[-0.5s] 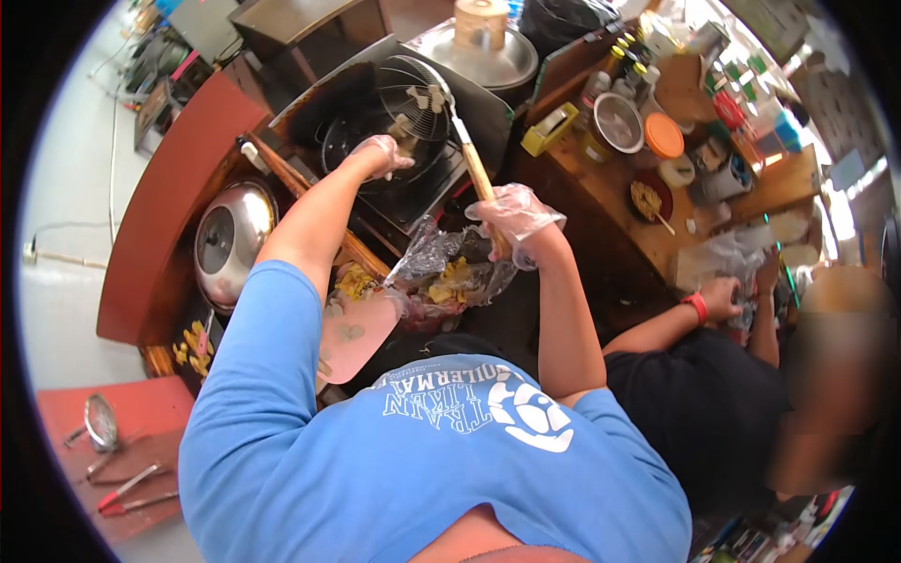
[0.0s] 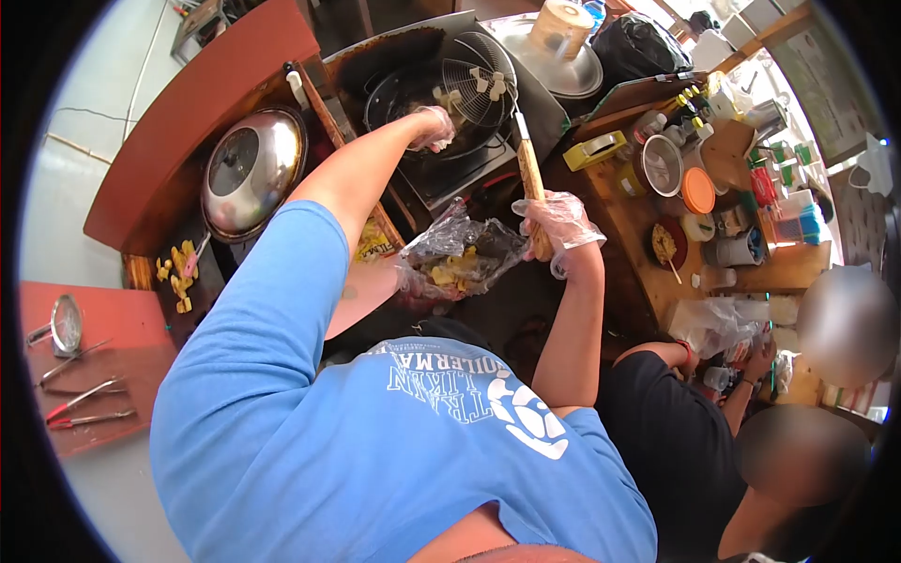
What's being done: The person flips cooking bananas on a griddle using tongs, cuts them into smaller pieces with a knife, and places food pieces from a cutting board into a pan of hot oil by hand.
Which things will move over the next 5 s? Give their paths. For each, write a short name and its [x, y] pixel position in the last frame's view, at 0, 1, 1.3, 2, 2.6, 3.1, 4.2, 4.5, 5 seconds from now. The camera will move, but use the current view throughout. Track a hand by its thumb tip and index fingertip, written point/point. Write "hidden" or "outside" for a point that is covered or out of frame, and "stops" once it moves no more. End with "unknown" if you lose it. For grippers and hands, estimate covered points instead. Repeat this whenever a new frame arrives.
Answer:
wire skimmer with wooden handle: [518, 117] [521, 116] [522, 117] [523, 123] [500, 126] [473, 139] [478, 132] [479, 124] [471, 121]
handful of pale food slices: [439, 142] [391, 129] [417, 139] [394, 124] [434, 121] stops
handful of pale food slices: hidden [314, 279] [314, 279] [314, 279] [314, 279] [314, 279] [331, 277] [334, 281] [323, 279]
left hand: [447, 141]/[451, 139] [371, 132]/[372, 131] [414, 149]/[419, 147] [380, 119]/[392, 116] [346, 123]/[348, 106] [310, 294]/[292, 293] [331, 272]/[322, 269] [338, 277]/[330, 271] [324, 274]/[319, 267]
right hand: [524, 206]/[522, 207] [523, 204]/[525, 209] [520, 203]/[526, 208] [522, 205]/[529, 213] [522, 206]/[517, 206] [505, 205]/[507, 205] [496, 209]/[503, 213] [499, 208]/[511, 212] [498, 200]/[509, 207]

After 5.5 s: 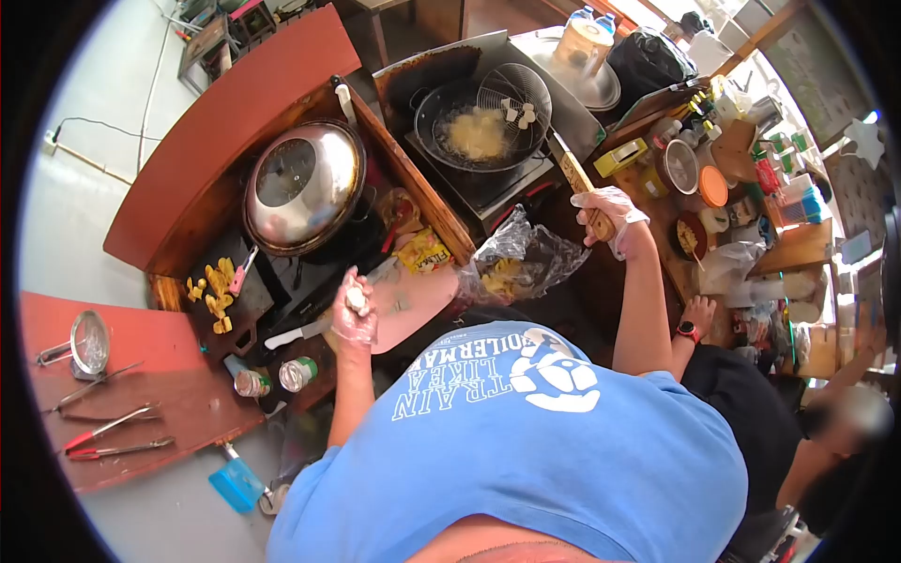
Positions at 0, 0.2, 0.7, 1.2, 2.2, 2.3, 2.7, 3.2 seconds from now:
wire skimmer with wooden handle: [550, 135] [559, 136] [588, 130] [599, 133] stops
handful of pale food slices: [356, 298] [354, 241] [465, 134] [482, 138] [439, 124] [442, 127] [447, 118] [481, 154]
left hand: [346, 278]/[354, 268] [353, 214]/[364, 206] [486, 112]/[484, 120] [509, 140]/[507, 129] [446, 128]/[442, 116] [445, 120]/[445, 107] [453, 122]/[447, 113] [497, 139]/[485, 134]
right hand: [578, 199]/[584, 203] [581, 200]/[584, 204] [599, 197]/[593, 202] [605, 199]/[597, 204] [604, 200]/[603, 210] [602, 200]/[601, 209] [601, 199]/[602, 211] [601, 198]/[595, 202]

